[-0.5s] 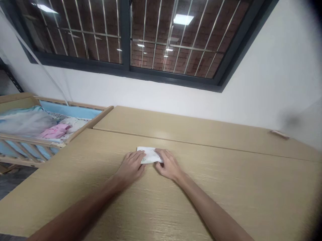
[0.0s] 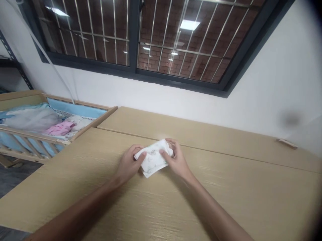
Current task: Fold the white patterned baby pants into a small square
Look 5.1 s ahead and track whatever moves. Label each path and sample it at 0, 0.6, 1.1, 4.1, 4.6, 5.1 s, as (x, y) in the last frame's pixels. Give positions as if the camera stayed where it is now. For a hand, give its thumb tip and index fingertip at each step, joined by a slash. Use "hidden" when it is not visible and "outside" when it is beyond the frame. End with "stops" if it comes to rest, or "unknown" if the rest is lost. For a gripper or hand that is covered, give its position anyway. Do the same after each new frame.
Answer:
white patterned baby pants: (154, 158) (153, 164) (152, 158) outside outside (119, 211)
left hand: (145, 152)/(143, 149) (147, 167)/(145, 164) (160, 199)/(162, 186) unknown
right hand: (161, 150)/(165, 140) (152, 151)/(152, 148) (143, 168)/(135, 154) outside outside (161, 156)/(159, 146)

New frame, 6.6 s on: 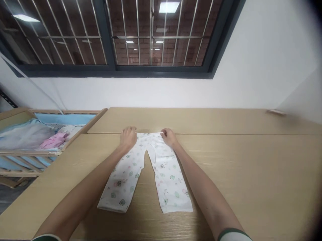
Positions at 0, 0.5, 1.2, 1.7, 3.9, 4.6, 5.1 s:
white patterned baby pants: (146, 161) (145, 161) (146, 162) (130, 167) (130, 174) (128, 175) (132, 200)
left hand: (138, 134)/(139, 133) (208, 235)/(186, 213) (187, 204)/(183, 209) (125, 194)/(129, 210) (130, 226)/(130, 206) (111, 236)/(125, 223) outside
right hand: (162, 133)/(161, 132) (163, 133)/(162, 133) (163, 134)/(163, 133) (154, 126)/(156, 126) (131, 136)/(130, 130) outside/(121, 223) outside

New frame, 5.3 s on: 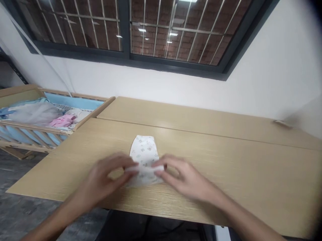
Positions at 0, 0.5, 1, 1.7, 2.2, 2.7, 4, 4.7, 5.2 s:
white patterned baby pants: (144, 161) (145, 154) (145, 150) (144, 156) (144, 155) (144, 153) (151, 140) stops
left hand: (133, 169)/(136, 166) (140, 134)/(142, 132) (148, 188)/(145, 175) (144, 185)/(143, 168) (140, 180)/(143, 168) (129, 169)/(135, 167) (153, 142)/(149, 126) (147, 149)/(143, 134) (141, 144)/(146, 139)
right hand: (158, 171)/(151, 168) (151, 136)/(150, 136) (128, 179)/(118, 164) (135, 150)/(130, 140) (142, 139)/(139, 129) (154, 182)/(150, 159) (150, 146)/(150, 132) (154, 149)/(157, 134) (159, 148)/(154, 137)

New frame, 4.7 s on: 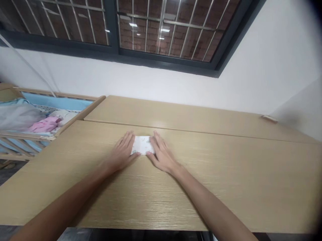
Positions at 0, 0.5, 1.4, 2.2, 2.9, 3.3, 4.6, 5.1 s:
white patterned baby pants: (142, 145) (142, 144) (146, 146) (144, 149) (146, 147) (145, 155) outside outside
left hand: (139, 152)/(135, 136) (133, 147)/(138, 141) (141, 153)/(140, 149) (157, 181)/(155, 161) (139, 148)/(134, 149) (139, 154)/(136, 157) unknown
right hand: (147, 153)/(150, 136) (152, 151)/(148, 139) (147, 134)/(148, 128) (139, 146)/(133, 137) (149, 134)/(149, 133) (147, 146)/(150, 145) (53, 226)/(80, 208) outside/(73, 210)

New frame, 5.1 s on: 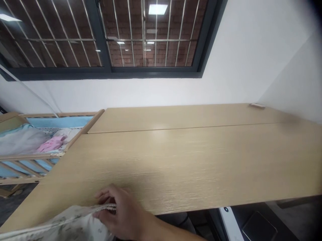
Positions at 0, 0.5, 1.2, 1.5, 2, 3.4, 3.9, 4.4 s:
white patterned baby pants: (70, 226) (127, 176) (144, 174) (146, 166) (145, 160) (147, 152) (146, 154) (142, 155)
right hand: (90, 220)/(94, 200) (142, 136)/(140, 134) (158, 139)/(154, 136) (157, 132)/(154, 131) (157, 129)/(157, 130) unknown

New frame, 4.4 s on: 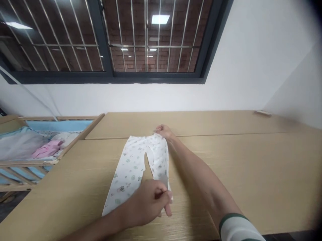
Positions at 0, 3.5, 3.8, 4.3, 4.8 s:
white patterned baby pants: (141, 167) (143, 177) (142, 167) (147, 164) (142, 158)
left hand: (173, 196)/(168, 206) (124, 219)/(132, 209) (132, 148)/(133, 151) (141, 158)/(139, 153) (148, 195)/(144, 183)
right hand: (156, 132)/(156, 130) (160, 209)/(146, 207) (148, 147)/(144, 147) (146, 145)/(142, 142) (133, 182)/(125, 172)

